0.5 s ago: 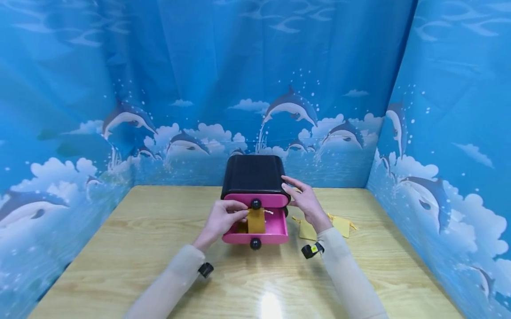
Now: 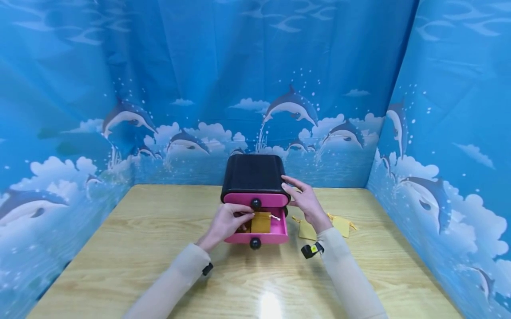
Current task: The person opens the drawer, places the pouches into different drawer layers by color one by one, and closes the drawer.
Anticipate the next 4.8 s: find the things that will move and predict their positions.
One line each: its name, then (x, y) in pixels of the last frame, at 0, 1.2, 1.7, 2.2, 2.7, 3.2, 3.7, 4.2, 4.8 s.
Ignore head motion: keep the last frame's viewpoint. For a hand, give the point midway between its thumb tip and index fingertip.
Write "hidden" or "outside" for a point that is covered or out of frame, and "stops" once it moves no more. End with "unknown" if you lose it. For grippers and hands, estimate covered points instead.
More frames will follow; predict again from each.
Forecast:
pink drawer with black knob: (255, 236) (255, 236) (255, 236) (256, 235) (256, 236) (256, 234) (256, 231) (256, 226) (256, 222)
left hand: (254, 216) (250, 222) (255, 238) (258, 244) (258, 247) (257, 245) (257, 239) (258, 233) (257, 226)

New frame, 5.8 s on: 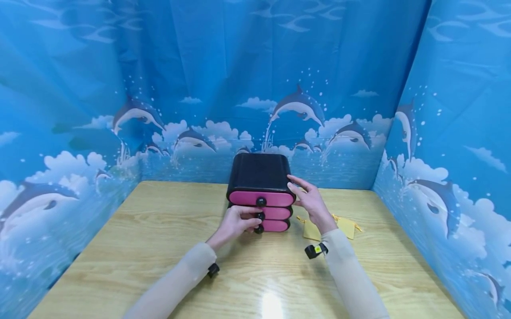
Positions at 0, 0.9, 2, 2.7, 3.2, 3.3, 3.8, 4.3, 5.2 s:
pink drawer with black knob: (261, 226) (261, 226) (261, 226) (261, 226) (258, 225) (258, 225) (258, 227) (258, 230) (258, 236)
left hand: (261, 217) (250, 209) (231, 183) (237, 178) stops
right hand: (288, 179) (293, 185) (277, 218) (265, 226) (260, 228) (259, 228) (258, 230) (257, 237) (258, 248)

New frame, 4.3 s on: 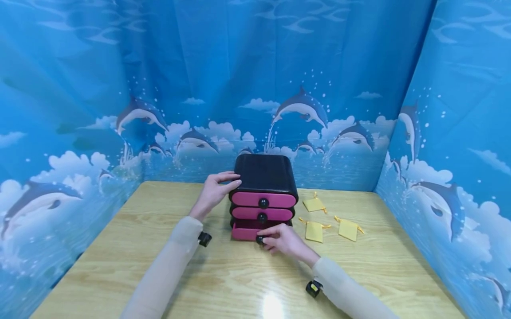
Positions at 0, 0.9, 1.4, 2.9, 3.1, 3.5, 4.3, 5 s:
right hand: (259, 238) (260, 249) (259, 251) (263, 246) (268, 237) (278, 226) (290, 220) (298, 222)

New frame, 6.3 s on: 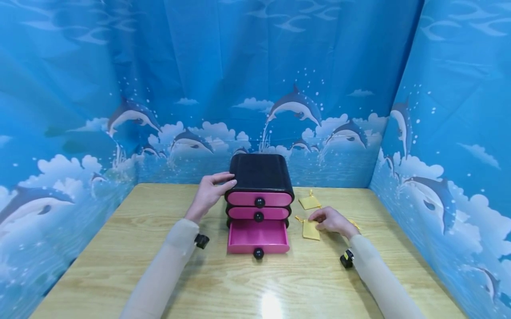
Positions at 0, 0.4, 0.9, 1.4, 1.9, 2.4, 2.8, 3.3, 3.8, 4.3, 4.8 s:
yellow drawstring pouch: (311, 229) (310, 230) (307, 229) (304, 225) (298, 227) (295, 233) (285, 230) (276, 232) (269, 231) (262, 232) (255, 234)
right hand: (312, 225) (312, 226) (310, 220) (309, 216) (304, 219) (300, 222) (291, 220) (280, 222) (273, 221) (267, 224) (261, 228)

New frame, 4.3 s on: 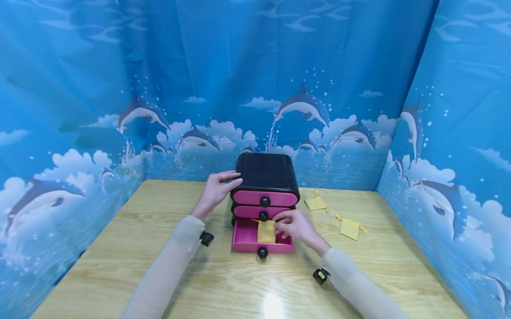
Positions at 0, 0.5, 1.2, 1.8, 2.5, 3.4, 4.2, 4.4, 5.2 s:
yellow drawstring pouch: (267, 231) (259, 233) (252, 233) stops
right hand: (272, 224) (266, 227) (260, 227) (269, 225) (284, 220) (309, 220) (332, 222) (335, 221) (349, 223)

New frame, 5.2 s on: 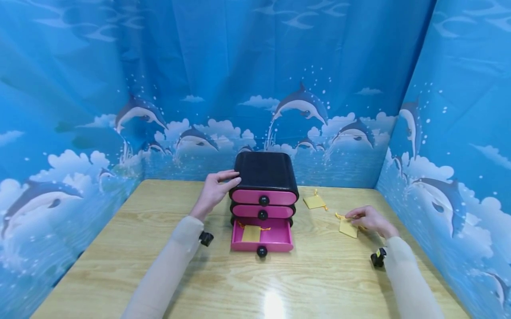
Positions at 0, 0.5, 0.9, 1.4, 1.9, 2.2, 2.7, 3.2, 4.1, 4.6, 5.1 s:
yellow drawstring pouch: (349, 228) (348, 228) (343, 229) (331, 225) (324, 225) (319, 225) (313, 227) (302, 229) (283, 230) (277, 230) (276, 234)
right hand: (348, 221) (351, 225) (346, 224) (333, 216) (327, 213) (322, 213) (315, 215) (305, 216) (287, 221) (284, 221) (279, 226)

